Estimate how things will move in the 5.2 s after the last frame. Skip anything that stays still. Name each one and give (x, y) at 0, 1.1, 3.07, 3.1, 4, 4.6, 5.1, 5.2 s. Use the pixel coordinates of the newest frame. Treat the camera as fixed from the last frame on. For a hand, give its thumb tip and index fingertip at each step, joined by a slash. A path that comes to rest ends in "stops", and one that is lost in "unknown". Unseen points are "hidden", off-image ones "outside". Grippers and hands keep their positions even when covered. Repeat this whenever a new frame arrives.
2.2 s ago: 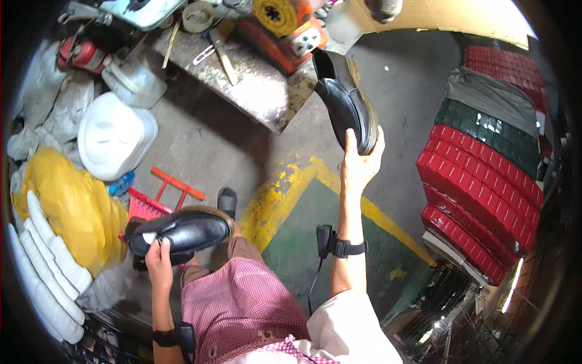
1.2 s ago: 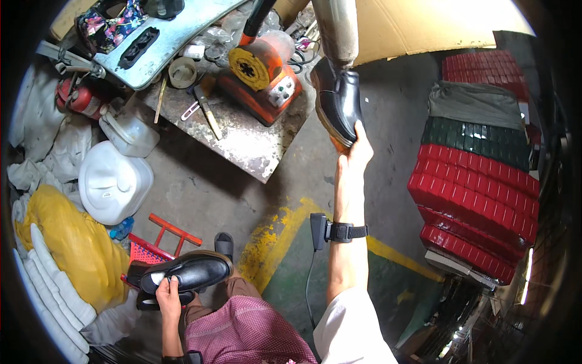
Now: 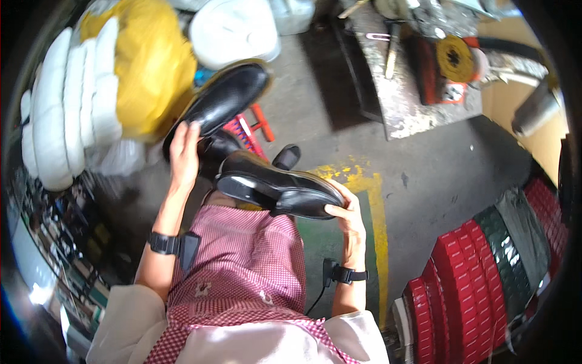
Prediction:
pair of black leather shoes: (218, 105) (158, 216) (96, 264) (93, 263) (59, 242) (47, 211) (46, 204) (46, 205)
black leather shoe: (280, 188) (220, 131) (70, 204) (69, 204) (42, 188) (38, 157) hidden hidden
black leather shoe: (221, 151) (221, 151) (72, 210) (71, 210) (34, 180) (31, 151) hidden hidden
left hand: (193, 124)/(201, 126) (157, 228)/(154, 222) (100, 268)/(99, 267) (98, 267)/(97, 267) (63, 245)/(61, 242) (51, 217)/(50, 214) (50, 211)/(49, 206) (50, 211)/(49, 208)
right hand: (326, 211)/(328, 181) (206, 164)/(207, 141) (62, 208)/(62, 204) (61, 207)/(60, 204) (37, 189)/(36, 186) (32, 156)/(33, 155) stops

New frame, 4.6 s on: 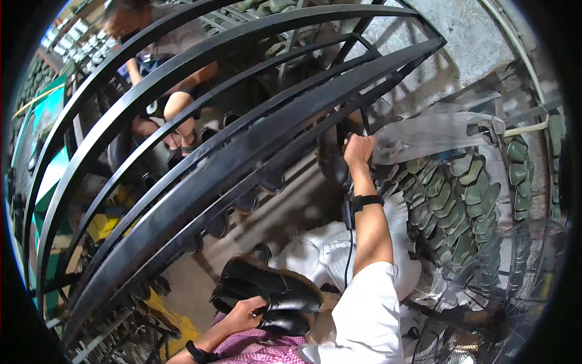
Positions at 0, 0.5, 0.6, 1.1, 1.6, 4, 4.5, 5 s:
pair of black leather shoes: (268, 296) (280, 281) (274, 279) (288, 281) (303, 258) (285, 132) stops
black leather shoe: (331, 153) hidden hidden hidden hidden (314, 112) stops
black leather shoe: (355, 132) hidden hidden hidden hidden (328, 100) stops
left hand: (262, 315)/(265, 306) (269, 299)/(276, 290) (264, 297)/(269, 289) (269, 288)/(276, 282) (302, 273)/(316, 264) (228, 284)/(231, 278) (217, 302)/(217, 299) (191, 331)/(193, 325)
right hand: (349, 140)/(350, 143) (355, 120)/(358, 119) (329, 96)/(334, 94) (301, 250)/(307, 228) (331, 270)/(340, 248) (279, 182)/(286, 172) (280, 181)/(288, 173) (274, 277)/(277, 270)

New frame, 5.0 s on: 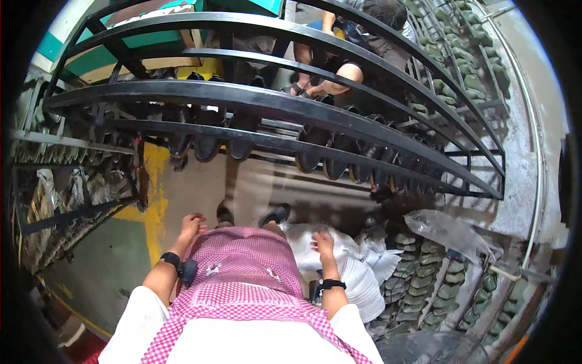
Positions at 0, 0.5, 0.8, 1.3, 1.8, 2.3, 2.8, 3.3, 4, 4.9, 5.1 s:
black leather shoe: (314, 141) (314, 141) (314, 141) (314, 141) (314, 141) (318, 124) (305, 159) (253, 259) (204, 244) hidden hidden
black leather shoe: (341, 147) (341, 147) (341, 147) (341, 147) (341, 147) (341, 147) (333, 154) (282, 236) (233, 230) (302, 259) (311, 277)
black leather shoe: (364, 153) (364, 153) (364, 153) (364, 153) (364, 153) (367, 138) (363, 139) (320, 244) (250, 322) (243, 313) (250, 324)
black leather shoe: (380, 158) (380, 158) (380, 158) (380, 158) (380, 158) (386, 142) (384, 143) (339, 252) (262, 339) (227, 323) (236, 331)
left hand: (198, 218)/(202, 215) (171, 223)/(174, 220) (180, 218)/(183, 214) (187, 230)/(190, 227) (213, 219)/(216, 216) (326, 144)/(328, 124) (338, 168)/(329, 163) (273, 227)/(268, 229) (222, 217)/(220, 218) (313, 275)/(307, 272) (310, 297)/(304, 292)
right hand: (315, 233)/(316, 231) (295, 258)/(299, 254) (300, 252)/(304, 248) (343, 220)/(353, 219) (367, 162)/(385, 154) (362, 150)/(375, 140) (364, 153)/(374, 151) (323, 250)/(333, 252) (254, 328)/(258, 335) (245, 308)/(239, 312) (247, 324)/(241, 326)

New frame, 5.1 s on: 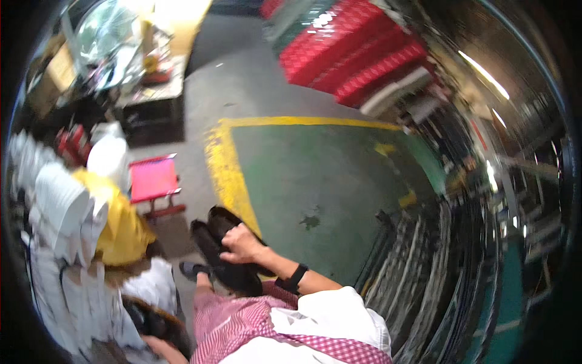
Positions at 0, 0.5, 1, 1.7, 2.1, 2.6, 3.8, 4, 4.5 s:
black leather shoe: hidden (159, 309) (174, 264) (175, 198) (167, 208) (170, 179) (185, 142) stops
black leather shoe: (156, 323) (126, 297) (142, 257) (149, 200) (139, 203) (144, 167) (163, 130) stops
black leather shoe: (221, 259) (175, 201) (155, 173) (149, 168) stops
black leather shoe: (238, 237) (173, 176) (150, 149) (148, 164) (138, 137) (169, 67) (181, 39) (184, 44) (177, 46)
left hand: (140, 293)/(148, 290) (125, 312)/(135, 313) (138, 271)/(149, 275) (142, 211)/(150, 215) (132, 214)/(142, 220) (135, 176)/(142, 183) (154, 137)/(160, 142) stops
right hand: (224, 257)/(232, 247) (181, 197)/(186, 188) (159, 173)/(157, 168) (167, 161)/(171, 156) (159, 134)/(165, 131) (187, 74)/(194, 71) (194, 47)/(200, 46) (201, 51)/(203, 53) (192, 54)/(189, 58)

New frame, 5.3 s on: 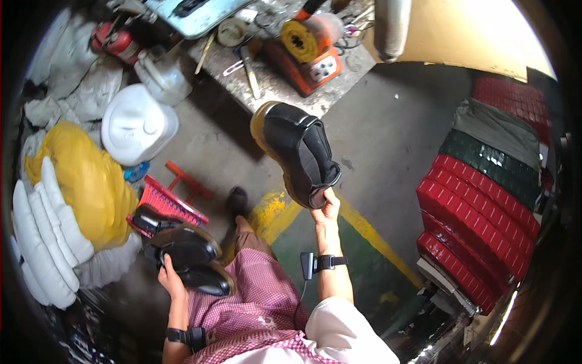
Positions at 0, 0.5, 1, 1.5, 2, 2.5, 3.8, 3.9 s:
black leather shoe: (206, 278) (200, 282) (188, 287) (189, 297) (191, 300) (191, 287) (204, 278) (204, 277)
black leather shoe: (184, 248) (178, 256) (168, 269) (168, 283) (169, 283) (169, 260) (184, 246) (184, 246)
black leather shoe: (157, 221) (157, 221) (157, 221) (165, 229) (161, 248) (267, 178) (381, 73) (380, 75)
black leather shoe: (296, 153) (175, 181) (163, 193) (158, 202) stops
left hand: (165, 256)/(172, 255) (167, 266)/(175, 269) (163, 287)/(172, 287) (165, 290)/(171, 288) (159, 294)/(168, 293) (152, 270)/(160, 269) (167, 253)/(175, 256) (167, 253)/(175, 256)
right hand: (327, 188)/(321, 175) (227, 186)/(226, 174) (200, 209)/(207, 200) (202, 231)/(208, 216) (213, 253)/(218, 237) (302, 203)/(322, 191) (385, 93)/(388, 102) (386, 96)/(382, 105)

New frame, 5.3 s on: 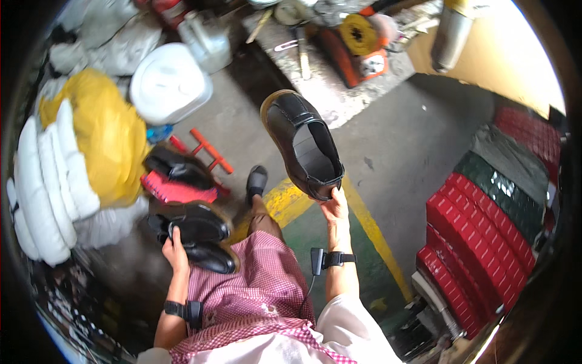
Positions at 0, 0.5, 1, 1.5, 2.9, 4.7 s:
black leather shoe: (210, 256) (183, 269) (179, 256) (203, 228) (226, 212) (232, 208)
black leather shoe: (191, 223) (159, 248) (156, 233) (200, 185) (425, 85) (287, 146)
black leather shoe: (303, 144) (187, 204) (171, 192) stops
left hand: (175, 229)/(181, 231) (148, 259)/(157, 261) (144, 243)/(152, 244) (187, 211)/(180, 205) (216, 196)/(216, 196) (219, 191)/(209, 173)
right hand: (333, 190)/(327, 174) (226, 210)/(225, 198) (212, 204)/(218, 200) (230, 209)/(240, 178) (426, 101)/(447, 110) (312, 181)/(324, 161)

